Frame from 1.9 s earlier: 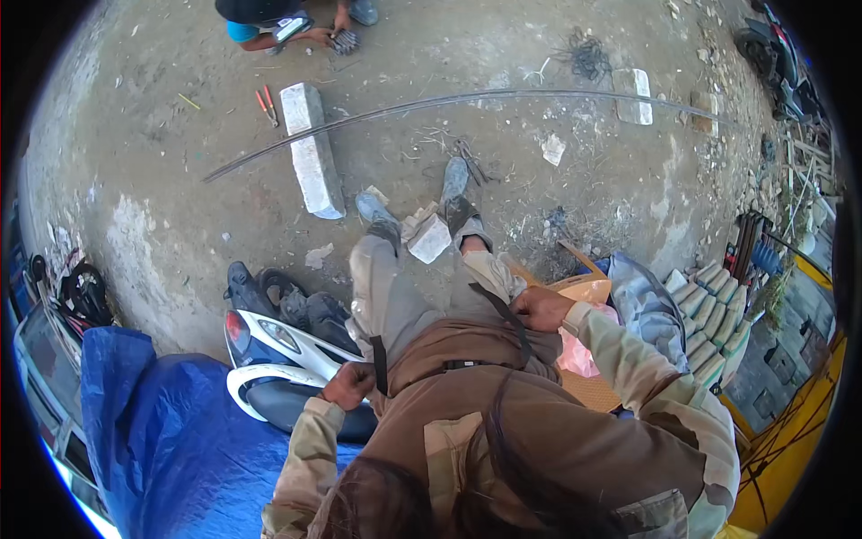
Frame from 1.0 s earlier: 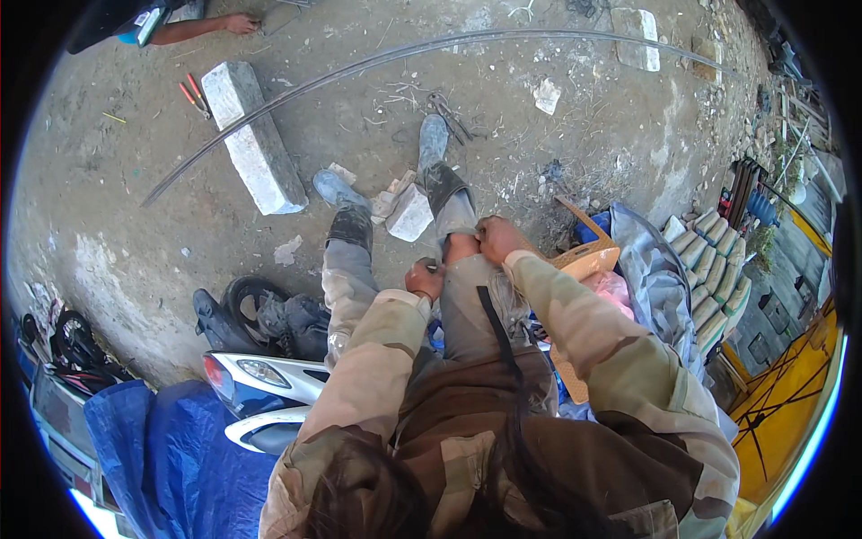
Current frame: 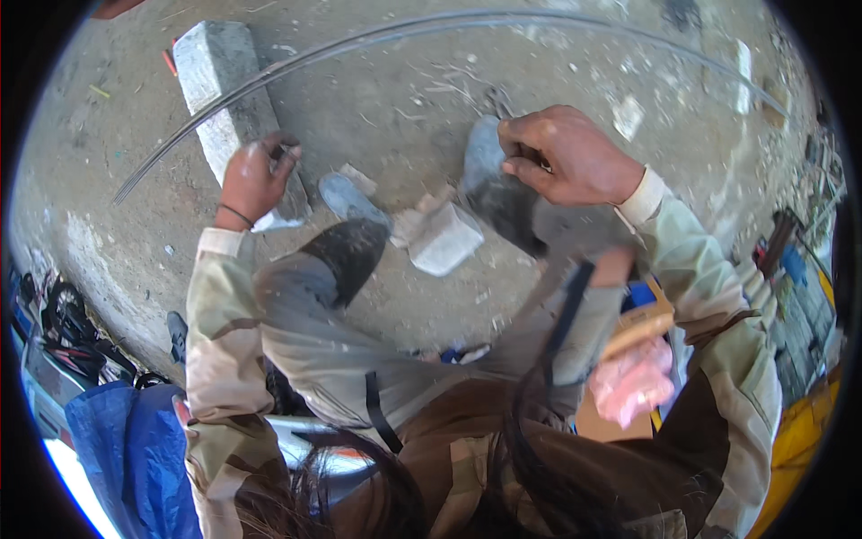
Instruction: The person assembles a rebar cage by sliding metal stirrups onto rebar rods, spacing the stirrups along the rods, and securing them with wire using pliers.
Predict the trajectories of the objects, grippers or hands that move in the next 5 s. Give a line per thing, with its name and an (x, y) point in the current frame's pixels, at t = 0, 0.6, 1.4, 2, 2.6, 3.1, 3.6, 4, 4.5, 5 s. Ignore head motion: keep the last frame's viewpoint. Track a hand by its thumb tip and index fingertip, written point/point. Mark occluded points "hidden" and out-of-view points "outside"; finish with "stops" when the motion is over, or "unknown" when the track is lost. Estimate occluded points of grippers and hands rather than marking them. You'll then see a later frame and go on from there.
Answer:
bundle of long steel rebar rods: (424, 23) (424, 23) (425, 2) outside (547, 11) (546, 17) (559, 35) (488, 12) (432, 30) (422, 26)
left hand: (298, 151)/(292, 142) (358, 130)/(343, 118) (272, 40)/(305, 32) (256, 49)/(275, 34) (230, 74)/(255, 49) (225, 80)/(241, 58) (269, 62)/(286, 52) (331, 25)/(349, 18) (337, 48)/(349, 38) (322, 51)/(333, 40)
right hand: (518, 174)/(528, 161) (426, 128)/(408, 97) (472, 24)/(486, 2) (470, 16)/(470, 12) (468, 42)/(473, 32) (475, 52)/(490, 42) (519, 59)/(523, 53) (556, 31)/(562, 31) (526, 54)/(537, 39) (498, 30)/(525, 39)

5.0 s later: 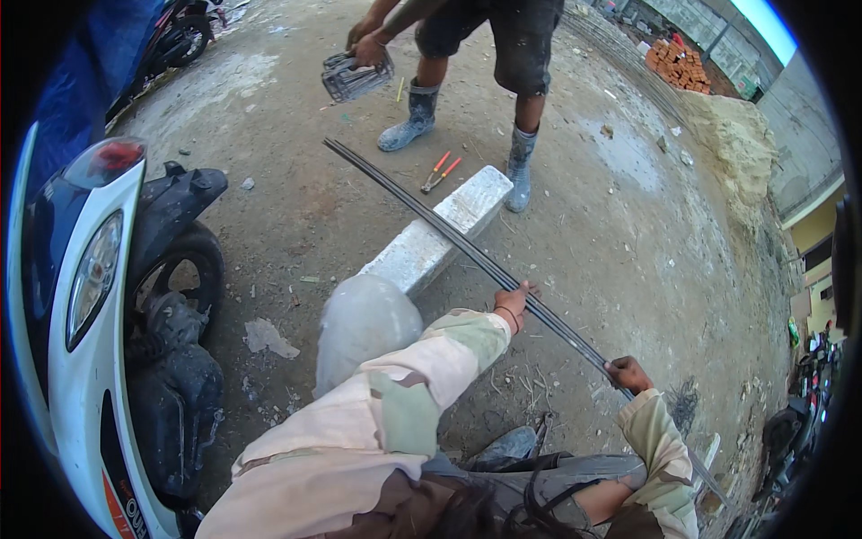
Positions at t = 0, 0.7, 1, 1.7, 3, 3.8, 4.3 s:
bundle of long steel rebar rods: (566, 331) (574, 337) (571, 325) (573, 327) (571, 335) (573, 320) (576, 313)
right hand: (606, 365)/(613, 380) (599, 382)/(607, 375) (606, 379)/(610, 374) (606, 380)/(611, 374) (601, 358)/(610, 350) (609, 339)/(616, 341) (612, 336)/(620, 338)

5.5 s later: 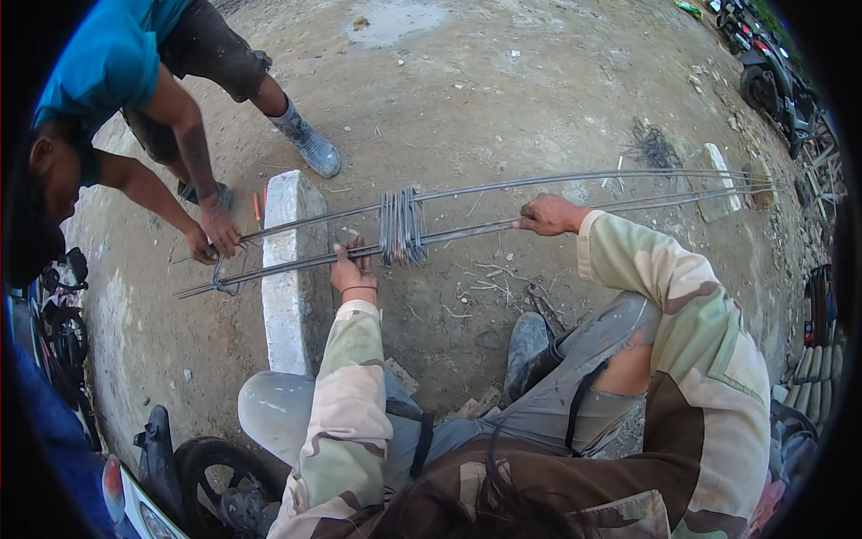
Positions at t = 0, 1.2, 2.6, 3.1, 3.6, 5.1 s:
bundle of long steel rebar rods: (512, 205) (491, 207) (523, 203) stops
single rectangular metal stirrup: hidden hidden (426, 221) (444, 218) (445, 217) (460, 220)
left hand: (335, 244)/(345, 239) (374, 240)/(373, 247) (416, 253)/(404, 241) (433, 255)/(414, 241) (438, 246)/(423, 244) (467, 256)/(460, 250)
right hand: (516, 227)/(538, 220) (519, 228)/(536, 226) (422, 208)/(430, 221) (430, 210)/(443, 218) (432, 213)/(443, 216) (466, 217)/(477, 214)

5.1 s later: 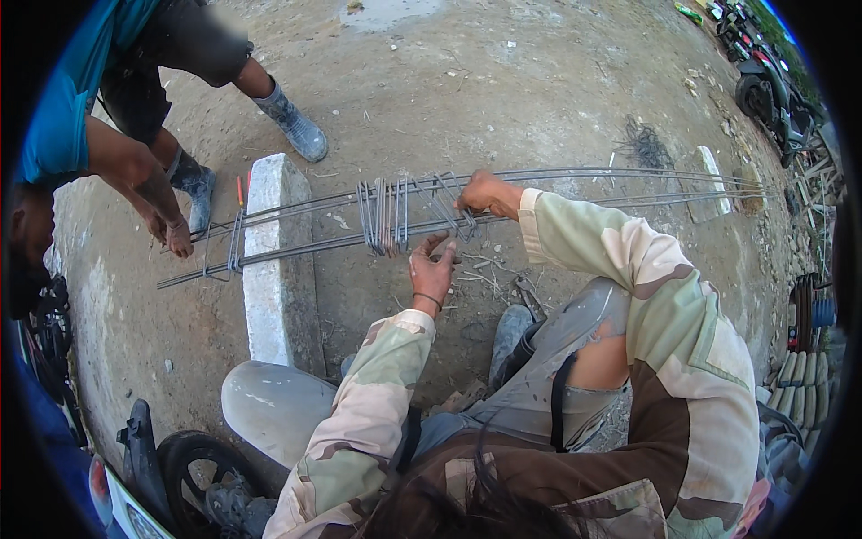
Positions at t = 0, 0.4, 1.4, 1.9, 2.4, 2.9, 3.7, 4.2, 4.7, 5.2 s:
bundle of long steel rebar rods: (498, 195) (498, 195) (498, 195) (498, 195) (498, 195) (498, 195) (498, 195) (498, 195) (467, 204) (458, 201)
single rectangular metal stirrup: (448, 209) (460, 204) (461, 199) (470, 209) (467, 201) (463, 195) (467, 192) (470, 196) (453, 211) (445, 216)
left hand: (454, 246)/(447, 240) (459, 231)/(446, 228) (459, 227)/(449, 232) (462, 220)/(457, 222) (476, 215)/(471, 219) (460, 222)/(447, 220) (466, 221)/(454, 223) (461, 214)/(451, 217) (478, 229)/(464, 226) (477, 227)/(464, 223)
right hand: (454, 206)/(465, 203) (455, 201)/(474, 203) (465, 191)/(472, 191) (450, 199)/(461, 198) (456, 193)/(465, 197) (452, 195)/(456, 199) (453, 194)/(457, 199) (468, 192)/(472, 198) (547, 185)/(551, 183) (551, 187)/(561, 193)

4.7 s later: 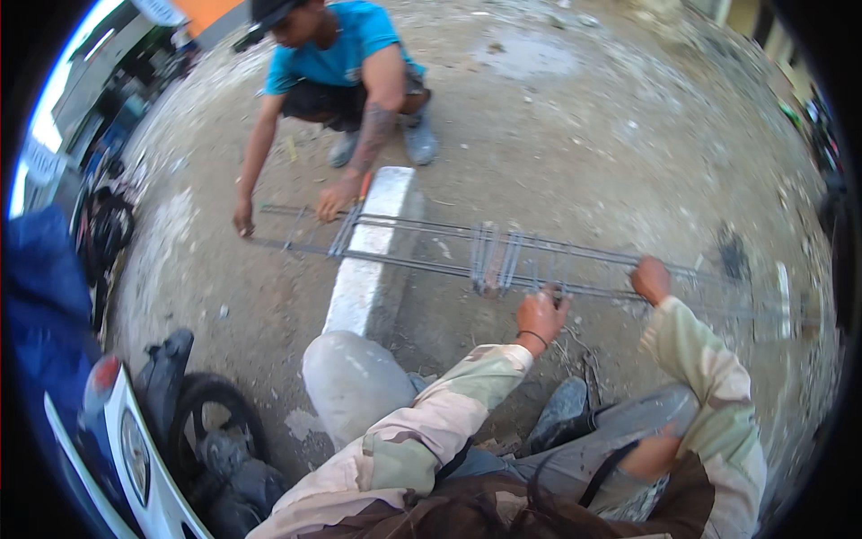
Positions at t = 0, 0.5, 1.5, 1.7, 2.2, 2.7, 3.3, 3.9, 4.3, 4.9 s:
bundle of long steel rebar rods: (566, 269) (560, 263) (560, 259) (548, 256) (554, 261) (557, 265) (547, 263) (553, 264) (595, 276) (623, 277)
left hand: (571, 296)/(559, 289) (571, 294)/(561, 287) (559, 259)/(552, 249) (476, 234)/(475, 225) (390, 263)/(392, 258) (402, 271)/(400, 263) (429, 242)/(420, 214) (428, 248)/(419, 228) (418, 232)/(425, 212) (420, 236)/(437, 211)
right hand: (639, 272)/(643, 271) (642, 275)/(648, 283) (667, 264)/(676, 262) (625, 267)/(633, 265) (610, 305)/(617, 292) (612, 295)/(618, 298) (604, 293)/(612, 297) stops

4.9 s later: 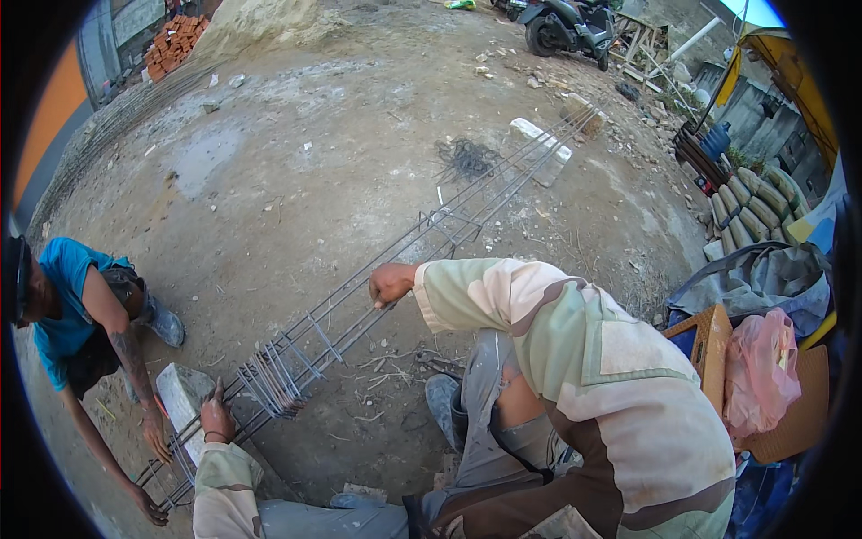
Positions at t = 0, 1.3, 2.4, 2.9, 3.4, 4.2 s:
bundle of long steel rebar rods: (391, 275) (389, 265) (339, 310) stops
stack of rectangular metal stirrups: (276, 376) (276, 376) (276, 376) (276, 376) (273, 385) (460, 218)
left hand: (227, 408)/(218, 379) (208, 428)/(180, 406) (181, 479)/(161, 467) (189, 467)/(164, 464) (205, 448)/(180, 444) (274, 398)/(260, 399)
right hand: (382, 309)/(382, 303) (389, 296)/(399, 282) (448, 234)/(443, 212) (416, 221)/(418, 189) (281, 418)/(244, 364) (472, 248)/(444, 201)

